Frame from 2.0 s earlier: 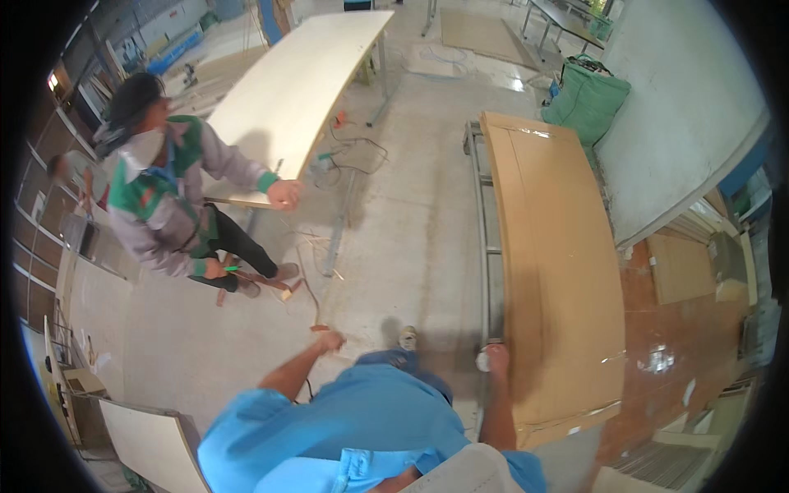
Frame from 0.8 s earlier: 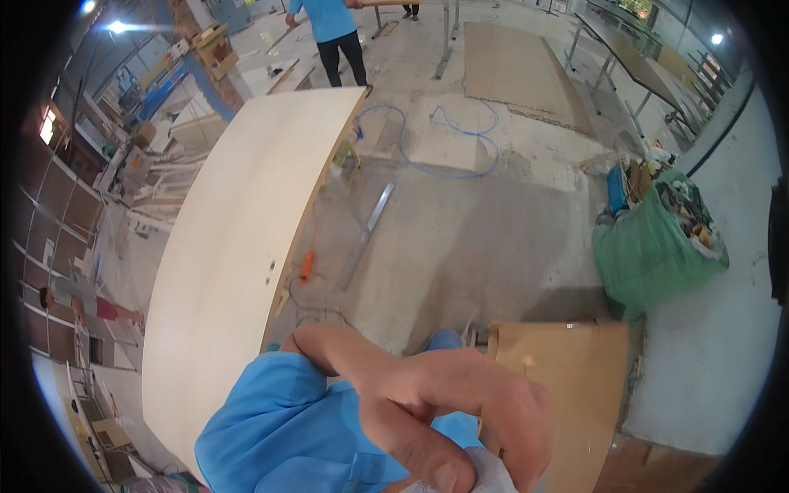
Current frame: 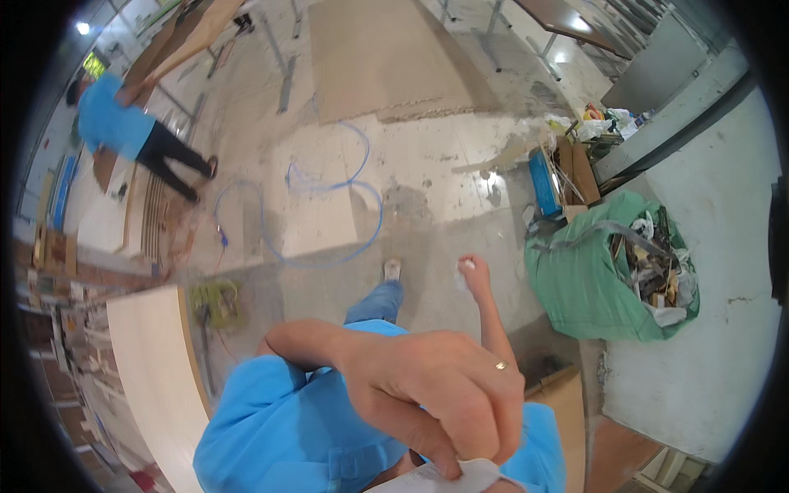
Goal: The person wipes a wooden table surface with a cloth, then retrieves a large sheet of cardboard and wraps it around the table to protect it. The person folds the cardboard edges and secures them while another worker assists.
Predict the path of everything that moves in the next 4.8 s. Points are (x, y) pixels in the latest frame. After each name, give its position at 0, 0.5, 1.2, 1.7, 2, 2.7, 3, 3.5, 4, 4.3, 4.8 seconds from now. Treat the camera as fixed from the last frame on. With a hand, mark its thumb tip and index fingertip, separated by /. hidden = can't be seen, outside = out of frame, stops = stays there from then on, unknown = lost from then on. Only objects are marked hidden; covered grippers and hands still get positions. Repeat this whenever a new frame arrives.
white wiping cloth: (462, 276) (515, 197) (554, 126) (582, 130) (611, 85) (630, 119) (643, 122) (629, 74) (615, 73) (613, 76) (574, 19)
left hand: (451, 476)/(470, 469) (529, 49)/(524, 73) outside/(571, 2) (607, 2)/(604, 5) (623, 11)/(620, 13) (641, 22)/(642, 24) (646, 24)/(647, 29) (635, 18)/(637, 22) (629, 9)/(631, 9) (635, 5)/(635, 6) (600, 20)/(599, 22)
right hand: (460, 270)/(461, 264) (465, 315)/(468, 320) (555, 122)/(557, 124) (584, 126)/(584, 130) (611, 84)/(611, 84) (629, 117)/(629, 119) (640, 119)/(640, 121) (627, 73)/(626, 73) (612, 71)/(611, 71) (609, 72)/(608, 73) (577, 21)/(572, 19)

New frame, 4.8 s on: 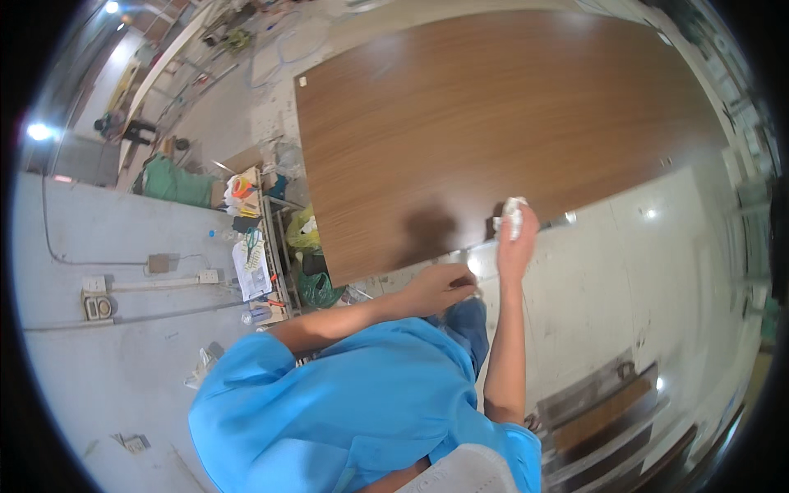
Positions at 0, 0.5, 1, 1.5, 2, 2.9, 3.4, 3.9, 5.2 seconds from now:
white wiping cloth: (510, 216) (554, 114) (534, 125) (383, 214) (391, 108) (380, 162) (385, 156) (382, 155) (370, 168)
thin metal blade: (380, 72) (380, 72) (380, 76) (290, 161) (264, 300) (266, 285) (272, 299) (283, 329) hidden
left hand: (476, 288)/(476, 285) (383, 112)/(375, 110) (379, 88)/(373, 90) (305, 174)/(302, 174) (282, 288)/(282, 289) (283, 284)/(286, 289) (288, 289)/(290, 294) (298, 325)/(299, 330) (276, 322)/(270, 326)
right hand: (502, 227)/(513, 214) (530, 129)/(538, 117) (538, 145)/(543, 123) (412, 223)/(393, 207) (389, 123)/(394, 107) (380, 181)/(383, 160) (385, 174)/(390, 153) (383, 174)/(388, 153) (379, 190)/(373, 168)

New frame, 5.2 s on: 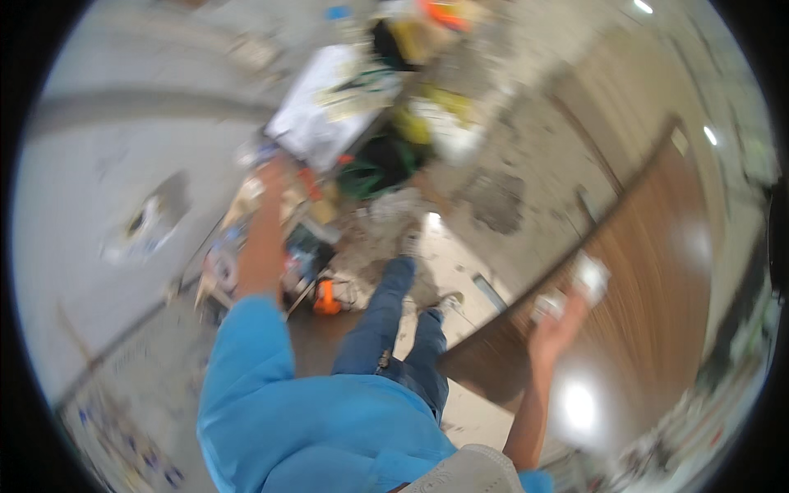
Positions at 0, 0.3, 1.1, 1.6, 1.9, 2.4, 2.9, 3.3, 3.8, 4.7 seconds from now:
white wiping cloth: (579, 283) (652, 304) (524, 325) (598, 401) (581, 390) (592, 428) (608, 428) (618, 422) (569, 444) (635, 428)
left hand: (277, 156)/(266, 150) (283, 180)/(282, 177) (496, 261)/(484, 226) (542, 329)/(554, 308) (554, 331)/(562, 310) (576, 350)/(581, 333) (599, 389)/(606, 379) (602, 389)/(602, 381) (631, 415)/(639, 409) (614, 440)/(622, 433)
right hand: (556, 309)/(579, 288) (638, 286)/(649, 286) (502, 346)/(526, 337) (587, 396)/(595, 398) (566, 396)/(576, 393) (593, 425)/(593, 432) (598, 431)/(604, 428) (609, 426)/(615, 423) (572, 446)/(571, 445) (627, 434)/(632, 429)

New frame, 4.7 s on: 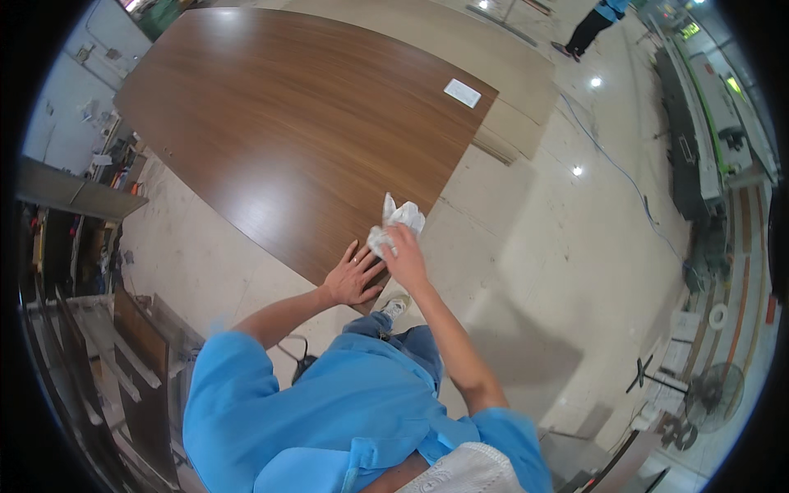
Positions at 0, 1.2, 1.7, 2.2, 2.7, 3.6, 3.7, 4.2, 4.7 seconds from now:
white wiping cloth: (397, 223) (472, 179) (438, 233) (405, 194) (276, 197) (114, 173) (106, 164) (96, 161) (74, 240)
gray metal cabinet door: (80, 194) (80, 194) (80, 194) (80, 194) (80, 194) (80, 194) (80, 194) (62, 158) (38, 217)
gray metal cabinet door: hidden hidden hidden hidden hidden (56, 301) (56, 301) (46, 305) (44, 315)
left hand: (380, 289)/(384, 260) (395, 261)/(359, 257) (407, 249)/(373, 239) (358, 342)/(352, 332) (252, 334)/(254, 334) (99, 258)/(97, 259) (76, 249)/(74, 251) (53, 299)/(56, 312) (52, 325)/(57, 332)
right hand: (385, 247)/(390, 228) (470, 163)/(468, 162) (422, 221)/(435, 222) (401, 181)/(402, 164) (270, 195)/(265, 189) (108, 169)/(108, 164) (100, 162)/(99, 155) (91, 165)/(90, 163) (74, 246)/(73, 240)

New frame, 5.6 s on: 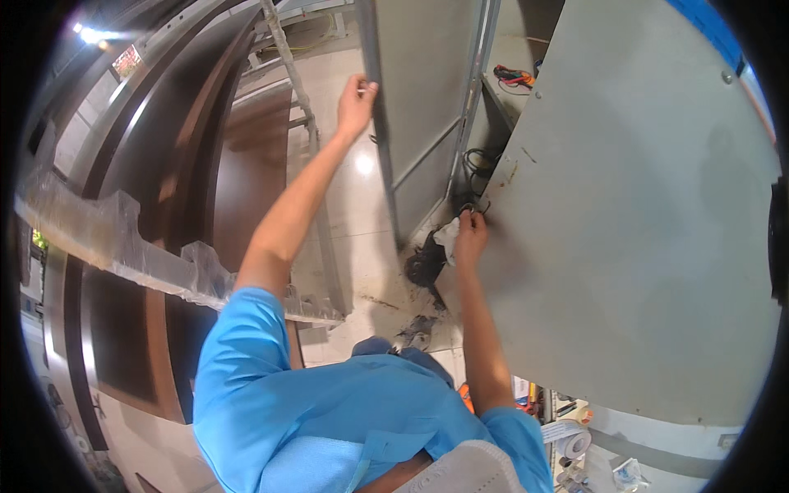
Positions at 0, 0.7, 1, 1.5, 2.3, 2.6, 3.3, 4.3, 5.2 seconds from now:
white wiping cloth: (449, 238) (465, 208) (481, 198) (479, 197) (477, 246) (458, 321) (350, 453) outside (247, 486)
gray metal cabinet door: (623, 228) (625, 244) (628, 246) stops
gray metal cabinet door: (428, 105) (509, 90) (523, 86) (525, 99) (512, 126) stops
small metal padlock: (469, 207) (493, 200) (509, 193) (509, 195) (506, 204) (507, 199) (500, 158) hidden hidden
left hand: (377, 87)/(368, 80) (524, 140)/(507, 118) (545, 145)/(529, 122) (551, 147)/(540, 129) (502, 222)/(506, 204) (503, 209)/(508, 206) (465, 237)/(462, 246) outside outside
right hand: (467, 211)/(465, 221) (492, 200)/(487, 200) (507, 194)/(501, 193) (502, 188)/(501, 192) (489, 236)/(502, 222) (472, 305)/(475, 300) (363, 457)/(357, 454) outside (245, 485)/(241, 484)

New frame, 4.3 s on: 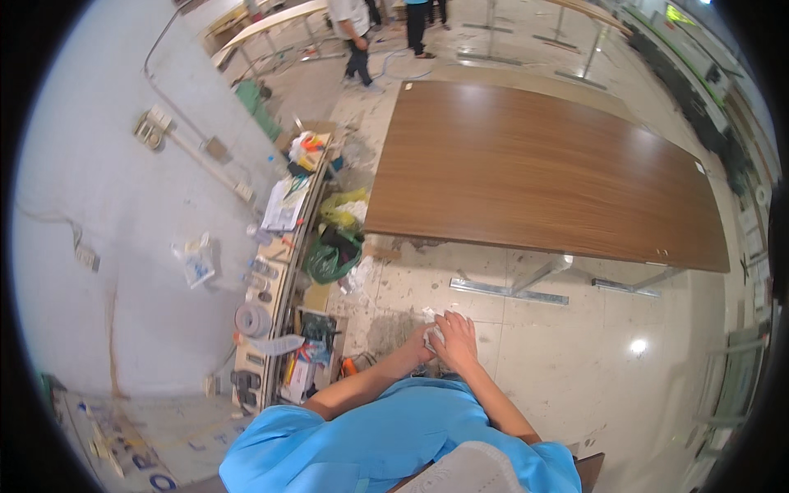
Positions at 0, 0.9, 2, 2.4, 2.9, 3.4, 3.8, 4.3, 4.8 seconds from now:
white wiping cloth: (432, 330) (606, 366) (653, 404) (711, 346) (716, 295) (712, 218) (713, 223) (699, 189) (688, 144)
left hand: (434, 321)/(443, 320) (582, 291)/(582, 277) (687, 254)/(680, 239) (692, 241)/(687, 232) (697, 236)/(692, 229) (691, 241)/(689, 248) (679, 220)/(673, 217) (686, 142)/(682, 145) (659, 123)/(656, 126)
right hand: (433, 336)/(439, 316) (608, 368)/(612, 365) (660, 400)/(655, 407) (715, 342)/(713, 346) (717, 289)/(715, 289) (712, 212)/(711, 215) (713, 217)/(712, 220) (699, 186)/(697, 186) (685, 139)/(684, 141)

